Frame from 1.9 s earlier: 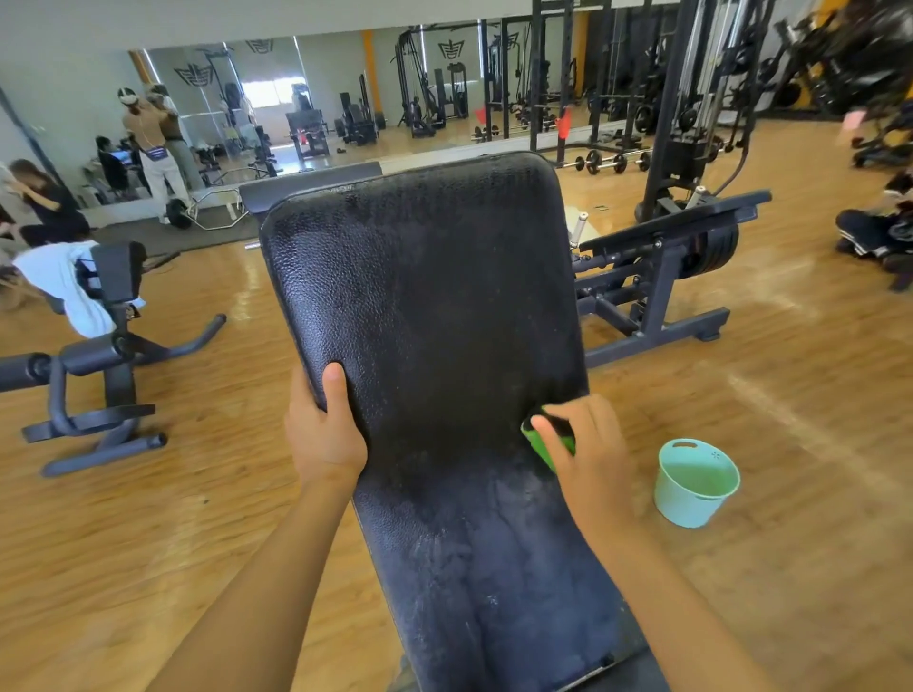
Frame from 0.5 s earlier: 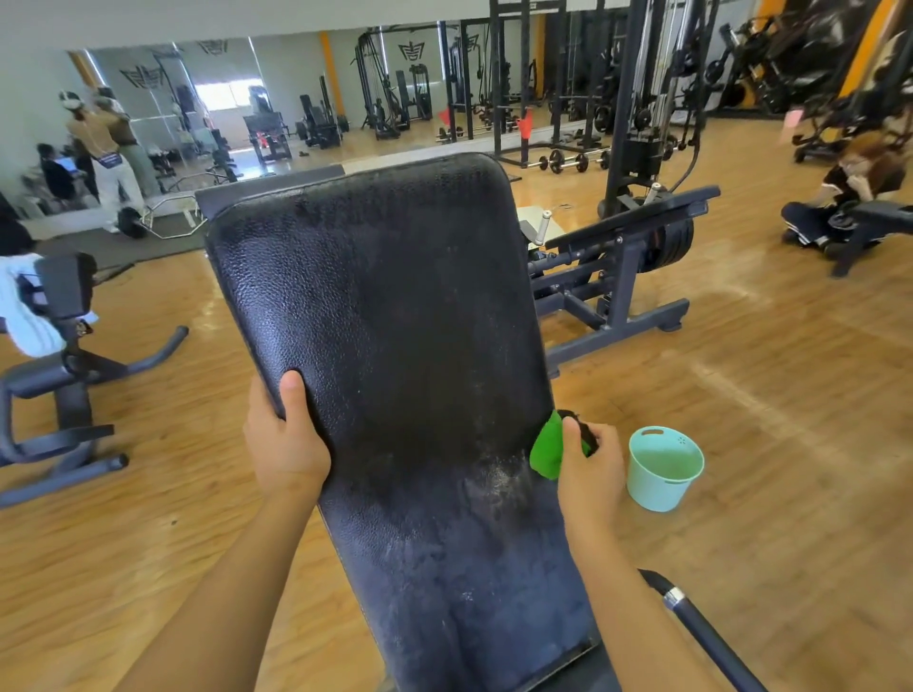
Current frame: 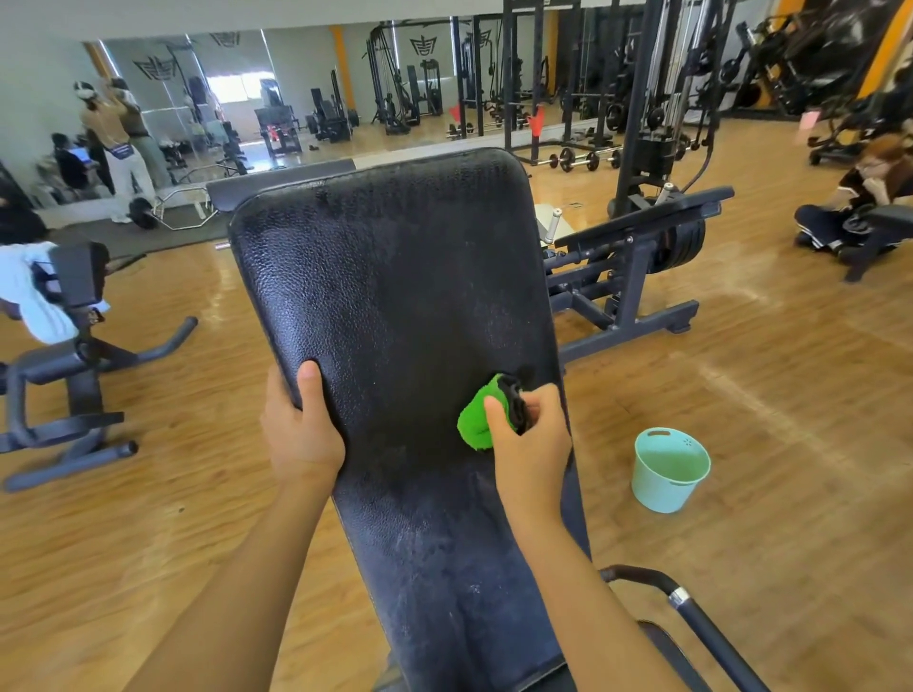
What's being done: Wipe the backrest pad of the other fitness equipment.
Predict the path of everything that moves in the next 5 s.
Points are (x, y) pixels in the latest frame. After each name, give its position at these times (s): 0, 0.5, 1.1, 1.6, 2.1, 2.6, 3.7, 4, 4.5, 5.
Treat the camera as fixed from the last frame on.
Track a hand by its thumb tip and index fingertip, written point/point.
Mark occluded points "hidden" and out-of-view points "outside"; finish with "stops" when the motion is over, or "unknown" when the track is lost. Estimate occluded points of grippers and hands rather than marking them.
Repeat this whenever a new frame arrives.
green and black cleaning cloth: (492, 411) (486, 346) (517, 520) (533, 508) (547, 409) (592, 445) (588, 546) (565, 450) (568, 506) (545, 453)
left hand: (299, 363)/(308, 353) (300, 363)/(306, 348) (340, 462)/(343, 447) (333, 509)/(359, 512) (343, 510)/(351, 510) (345, 510)/(348, 511) (356, 504)/(349, 522) (357, 503)/(349, 516) (356, 504)/(346, 501) (354, 503)/(342, 486)
right hand: (490, 401)/(513, 415) (481, 329)/(506, 337) (513, 502)/(532, 511) (529, 498)/(548, 504) (541, 399)/(558, 398) (587, 434)/(602, 426) (583, 534)/(598, 534) (557, 435)/(576, 437) (559, 492)/(576, 492) (533, 454)/(557, 446)

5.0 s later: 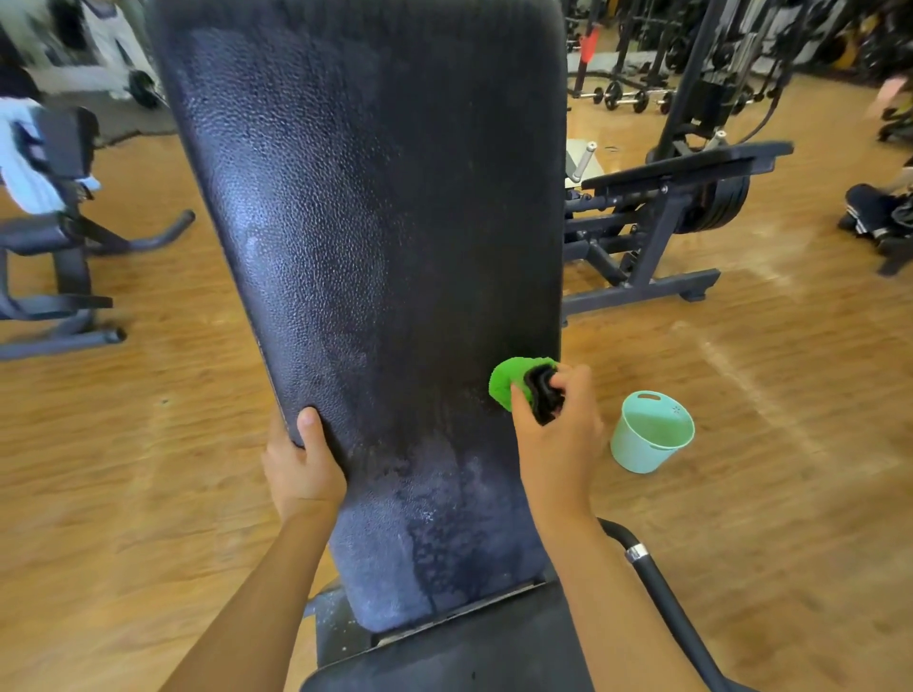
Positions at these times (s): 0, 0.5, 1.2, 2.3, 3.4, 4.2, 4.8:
green and black cleaning cloth: (525, 387) (513, 364) (489, 340) (549, 383) (452, 475) (431, 482) (414, 498)
left hand: (301, 409)/(298, 392) (306, 410)/(303, 390) (304, 409)/(303, 387) (305, 412)/(298, 389) (303, 411)/(304, 394) (302, 415)/(307, 400) (321, 501)/(350, 488)
right hand: (512, 387)/(540, 381) (504, 361)/(533, 360) (483, 341)/(508, 329) (536, 382)/(562, 378) (443, 476)/(465, 474) (417, 481)/(435, 470) (402, 500)/(416, 491)

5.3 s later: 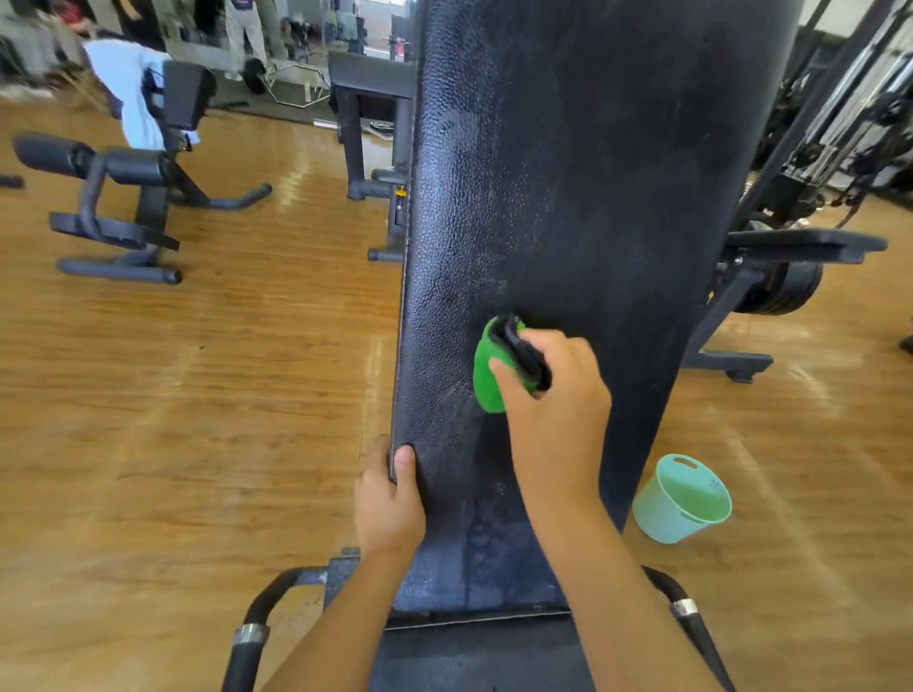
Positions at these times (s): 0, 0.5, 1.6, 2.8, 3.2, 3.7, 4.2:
green and black cleaning cloth: (508, 364) (515, 328) (428, 359) (454, 396) (453, 496) (471, 403) (518, 440)
left hand: (398, 447)/(406, 452) (398, 448)/(404, 448) (400, 450)/(405, 454) (401, 483)/(409, 498) (395, 489)/(411, 491) (392, 489)/(411, 490) (392, 491)/(412, 498)
right hand: (494, 363)/(511, 343) (505, 326)/(520, 293) (418, 366)/(429, 337) (447, 394)/(456, 361) (450, 505)/(450, 474) (464, 404)/(473, 373) (517, 440)/(524, 412)

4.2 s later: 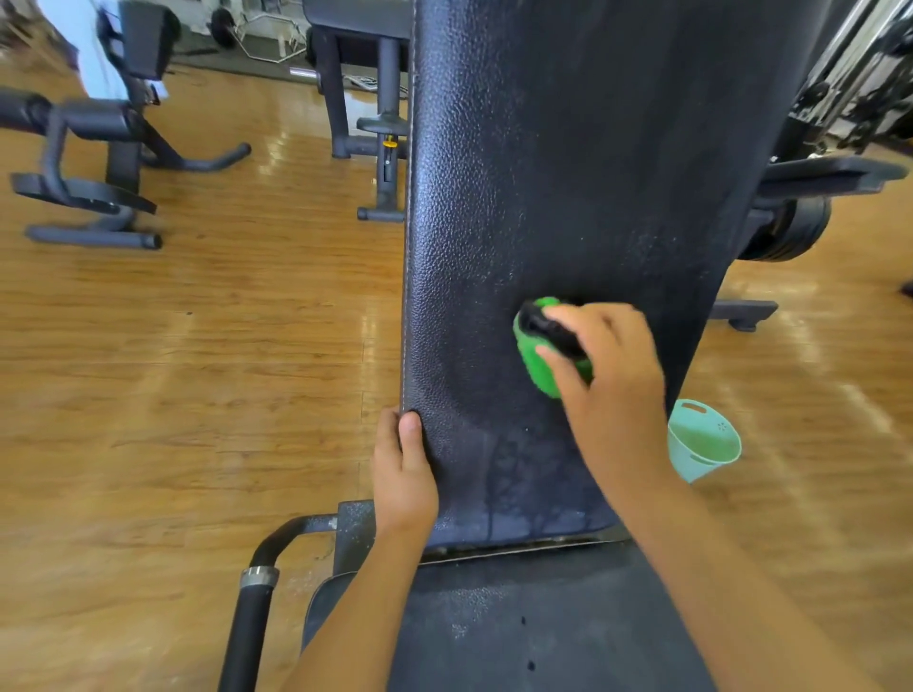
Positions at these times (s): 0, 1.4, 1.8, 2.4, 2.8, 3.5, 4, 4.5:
green and black cleaning cloth: (549, 342) (626, 353) (611, 432) (638, 457) (697, 361) (661, 441) (706, 367) (655, 486)
right hand: (548, 341)/(554, 312) (615, 350)/(634, 321) (596, 428)/(614, 403) (625, 451)/(640, 430) (686, 351)/(708, 331) (659, 430)/(673, 418) (702, 354)/(702, 341) (649, 472)/(664, 469)

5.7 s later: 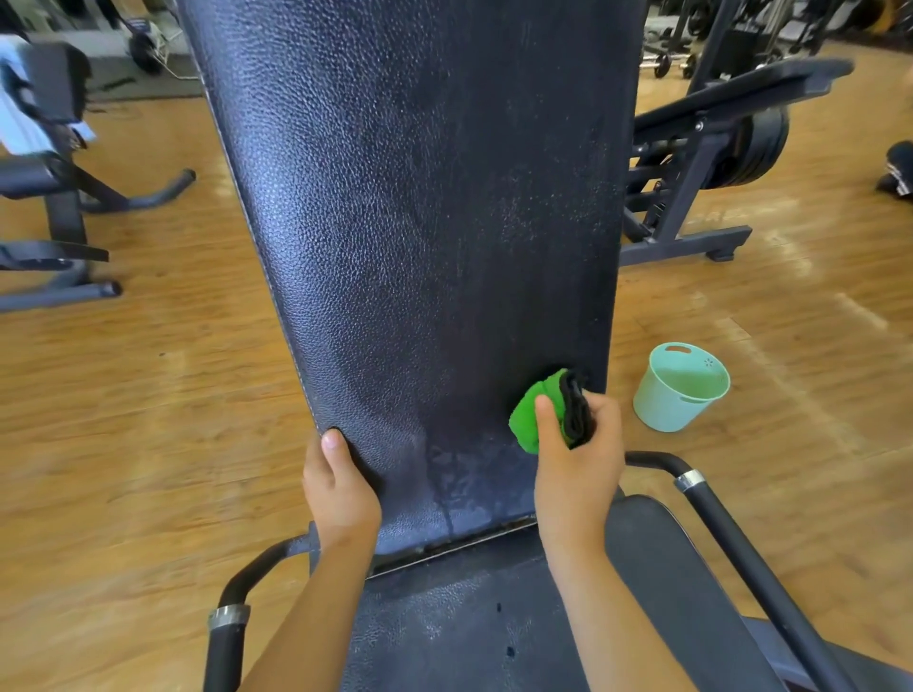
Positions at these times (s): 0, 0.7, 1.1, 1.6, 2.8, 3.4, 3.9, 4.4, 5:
green and black cleaning cloth: (551, 411) (517, 394) (511, 485) (469, 430) (393, 395) (345, 371) (335, 425) (347, 478) (350, 516)
left hand: (321, 424)/(346, 424) (324, 434)/(342, 427) (322, 434)/(352, 433) (326, 431)/(354, 430) (339, 422)/(358, 429) (336, 432)/(360, 423) (331, 437)/(362, 430) (305, 491)/(334, 477) (371, 510)/(362, 494)
right hand: (542, 396)/(560, 397) (505, 379)/(528, 380) (505, 469)/(525, 477) (455, 415)/(483, 422) (374, 392)/(385, 362) (351, 389)/(332, 342) (330, 432)/(321, 393) (359, 501)/(337, 461) (398, 542)/(370, 497)

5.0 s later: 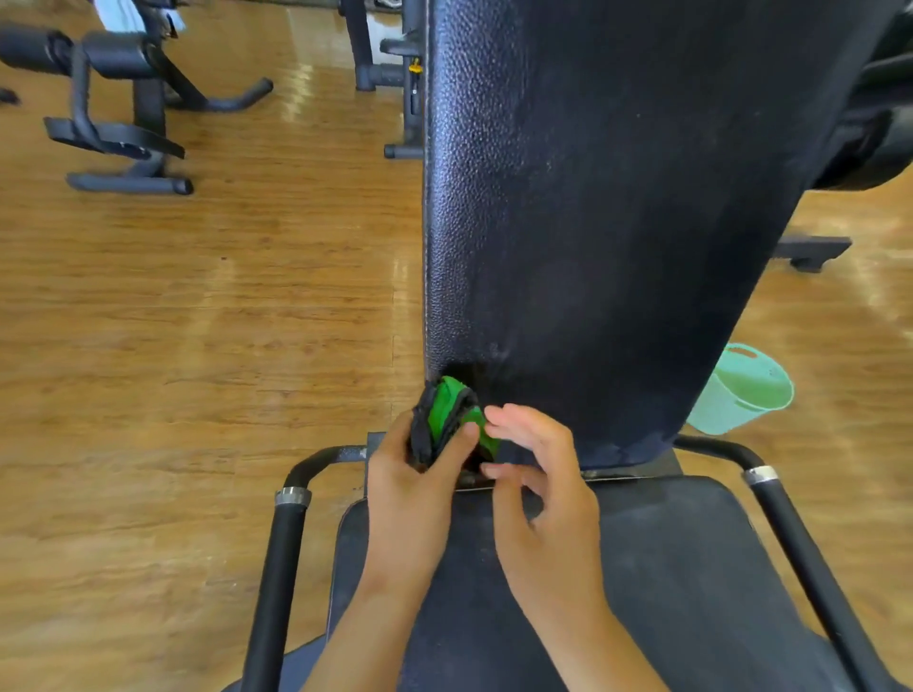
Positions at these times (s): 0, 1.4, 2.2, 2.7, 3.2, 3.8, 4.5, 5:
green and black cleaning cloth: (451, 422) (509, 393) (455, 465) (424, 387) (436, 485) (457, 444) (491, 518) (507, 506)
left hand: (472, 421)/(465, 404) (467, 426)/(503, 373) (426, 495)/(448, 451) (409, 406)/(415, 364) (425, 506)/(431, 478) (452, 456)/(439, 446) (501, 531)/(481, 514) (490, 545)/(492, 495)
right hand: (501, 455)/(489, 404) (577, 354)/(602, 297) (573, 356)/(594, 304) (574, 360)/(595, 308) (573, 359)/(594, 309) (571, 365)/(593, 313) (525, 565)/(516, 528) (483, 516)/(516, 487)

